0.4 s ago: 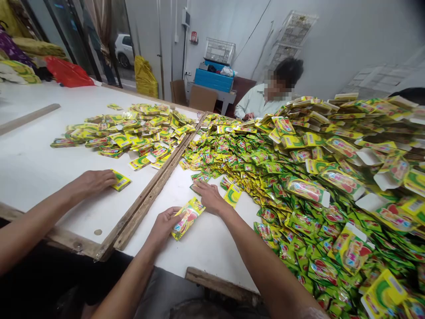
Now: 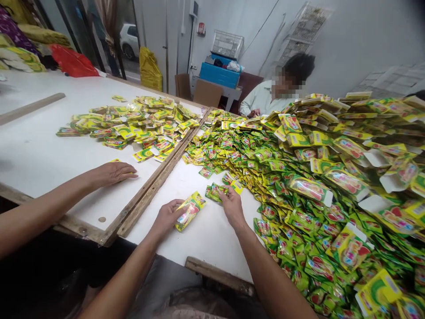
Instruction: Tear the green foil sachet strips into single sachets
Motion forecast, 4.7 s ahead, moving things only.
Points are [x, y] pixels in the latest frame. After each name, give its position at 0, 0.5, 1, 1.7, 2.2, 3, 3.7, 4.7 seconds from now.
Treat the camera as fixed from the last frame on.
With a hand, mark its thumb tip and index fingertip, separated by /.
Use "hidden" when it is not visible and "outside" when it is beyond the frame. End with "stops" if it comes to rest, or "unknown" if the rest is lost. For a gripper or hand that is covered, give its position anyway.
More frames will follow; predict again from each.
yellow carton: [189, 212] [189, 217] [189, 218] [193, 222] hidden hidden hidden hidden
yellow carton: [236, 187] [236, 187] [236, 187] [236, 187] [229, 189] [196, 210] [187, 219] [190, 220]
green foil sachet: [215, 193] [208, 201] [202, 206] hidden hidden hidden hidden hidden
yellow foil sachet: hidden hidden hidden hidden hidden hidden [225, 204] [217, 193]
left hand: [190, 207]/[188, 204] [193, 212]/[192, 208] [193, 216]/[192, 210] [200, 215]/[199, 210] unknown
right hand: [215, 189]/[213, 188] [208, 199]/[208, 198] [198, 206]/[201, 203] [199, 216]/[197, 215] [217, 200]/[226, 185] [276, 193]/[271, 189] [232, 204]/[233, 206] [218, 196]/[224, 200]

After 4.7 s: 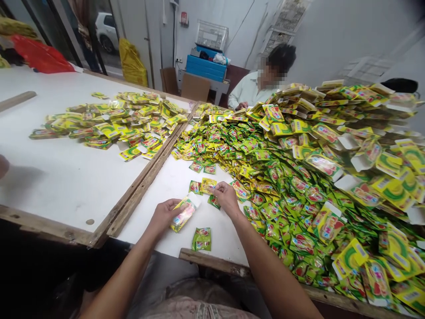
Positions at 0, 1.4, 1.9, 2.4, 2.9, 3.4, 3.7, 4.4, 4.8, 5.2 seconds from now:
yellow carton: [183, 214] [188, 217] [186, 220] [187, 220] [190, 222] [191, 222] [191, 221] [190, 225] [191, 218] [196, 217]
yellow foil sachet: [209, 186] [199, 205] hidden hidden hidden hidden hidden hidden hidden hidden
green foil sachet: [214, 202] [216, 202] [201, 203] [205, 204] [207, 206] [206, 207] hidden hidden hidden hidden
left hand: [188, 207]/[187, 204] [193, 211]/[189, 208] [193, 210]/[191, 206] [194, 210]/[194, 206] [197, 215]/[197, 207] [198, 214]/[197, 207] [197, 211]/[196, 205] [196, 213]/[196, 209] [200, 214]/[199, 205] [205, 213]/[203, 210]
right hand: [210, 189]/[216, 193] [212, 203]/[218, 204] [200, 206]/[205, 208] [203, 207]/[206, 211] [205, 215]/[208, 215] [204, 208]/[201, 218] [195, 213]/[194, 217] [202, 215]/[201, 209] [200, 215]/[205, 207] [202, 211]/[204, 198]

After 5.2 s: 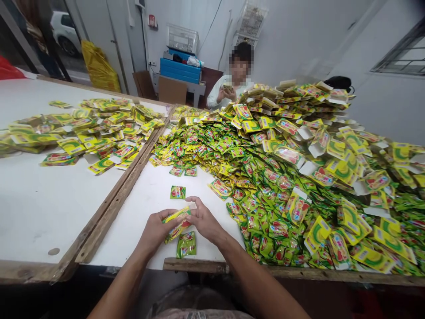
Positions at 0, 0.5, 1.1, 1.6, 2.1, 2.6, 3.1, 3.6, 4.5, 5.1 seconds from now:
yellow carton: [177, 223] [100, 186] [86, 189] [86, 189] hidden hidden hidden hidden hidden hidden
yellow carton: [220, 188] [216, 189] [178, 213] [178, 213] [178, 213] [186, 205] [186, 215] [186, 214] [180, 226] [83, 191]
green foil sachet: [178, 192] [178, 192] [178, 192] [171, 195] [175, 207] [204, 200] [200, 206] hidden hidden hidden
yellow foil sachet: hidden hidden [214, 178] [196, 197] [186, 209] [213, 200] [206, 201] [199, 198] hidden hidden
left hand: [185, 218]/[184, 214] [114, 185]/[102, 182] [176, 186]/[165, 182] [174, 190]/[168, 190] [186, 207]/[179, 200] [192, 205]/[179, 200] [191, 211]/[187, 210] [192, 211]/[190, 206] [189, 215]/[191, 210] unknown
right hand: [182, 216]/[184, 203] [211, 196]/[215, 186] [218, 182]/[211, 179] [202, 195]/[205, 193] [192, 209]/[196, 204] [210, 201]/[211, 200] [203, 201]/[202, 200] [197, 198]/[197, 200] [185, 217]/[184, 214] [218, 216]/[213, 209]

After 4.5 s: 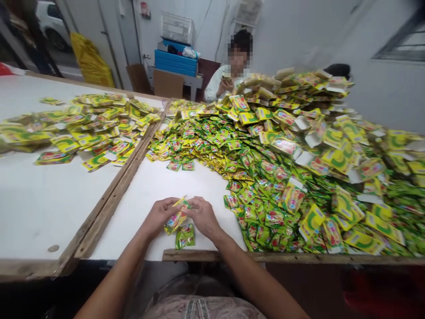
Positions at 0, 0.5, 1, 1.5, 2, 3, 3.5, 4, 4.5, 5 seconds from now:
yellow carton: [176, 217] [77, 185] [77, 185] [77, 185] [77, 185] hidden hidden hidden hidden hidden
yellow carton: [292, 196] [292, 196] [292, 196] [292, 196] [292, 196] [292, 196] [295, 199] [233, 181] [203, 209] [197, 218]
yellow carton: [311, 222] [311, 222] [311, 222] [311, 222] [311, 222] [326, 221] [314, 213] [262, 191] [236, 195] [222, 192]
green foil sachet: [185, 236] [185, 236] [189, 213] [190, 215] [195, 220] [177, 204] stops
yellow foil sachet: hidden hidden hidden [217, 212] [205, 218] [310, 232] [301, 226] [251, 205] [227, 203] [215, 207]
right hand: [183, 209]/[182, 206] [215, 208]/[211, 201] [250, 187]/[244, 187] [217, 207]/[216, 200] [209, 215]/[206, 204] [317, 229]/[310, 225] [304, 215]/[300, 213] [251, 198]/[248, 196] [230, 190]/[226, 188] [211, 205]/[210, 205]

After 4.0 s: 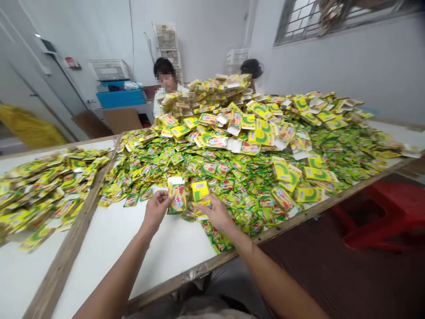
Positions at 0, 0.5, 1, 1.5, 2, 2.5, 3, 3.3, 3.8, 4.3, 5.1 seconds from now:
yellow carton: [177, 196] [156, 237] [151, 249] [149, 256] [152, 255] [149, 261] [27, 267] outside stops
yellow carton: [201, 195] [171, 211] [153, 217] [153, 217] [153, 217] [153, 217] [166, 212] [122, 247] [120, 266] [115, 269] [108, 271]
yellow foil sachet: [201, 211] [177, 220] [168, 229] [161, 232] [162, 235] hidden hidden hidden hidden hidden hidden
green foil sachet: hidden hidden hidden hidden hidden hidden hidden hidden [179, 222] [152, 238] [144, 236]
left hand: [178, 196]/[172, 195] [150, 233]/[151, 229] [147, 243]/[152, 239] [146, 247]/[150, 241] [149, 248]/[152, 239] [145, 247]/[150, 242] [50, 255]/[9, 259] [135, 249]/[131, 230] [141, 249]/[142, 245] [137, 252]/[145, 243] [134, 246]/[141, 243]
right hand: [198, 204]/[198, 203] [174, 207]/[175, 204] [161, 230]/[165, 228] [158, 234]/[163, 230] [163, 232]/[166, 227] [148, 256]/[148, 257] [188, 220]/[176, 214] [158, 228]/[155, 230] [180, 220]/[177, 214] [151, 240]/[153, 231] [191, 221]/[189, 214]

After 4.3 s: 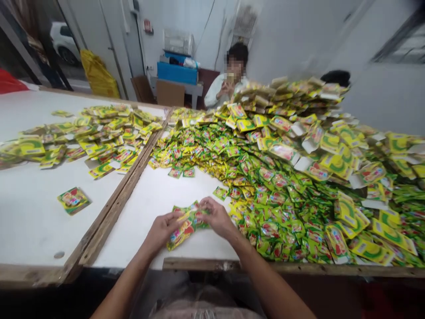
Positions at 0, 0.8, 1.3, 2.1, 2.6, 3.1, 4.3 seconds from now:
yellow carton: [181, 230] [179, 230] [178, 235] [174, 236] [176, 238] [173, 239] [95, 192]
yellow foil sachet: hidden [232, 207] [211, 215] [195, 217] [191, 223] hidden hidden
left hand: [187, 222]/[188, 217] [187, 216]/[188, 216] [180, 220]/[179, 217] [180, 221]/[181, 218] [184, 226]/[185, 217] [182, 225]/[182, 221] [112, 189]/[94, 188]
right hand: [197, 218]/[199, 210] [230, 216]/[228, 209] [215, 213]/[212, 210] [199, 214]/[198, 210] [193, 218]/[189, 216] [185, 229]/[185, 216] [215, 213]/[219, 203]

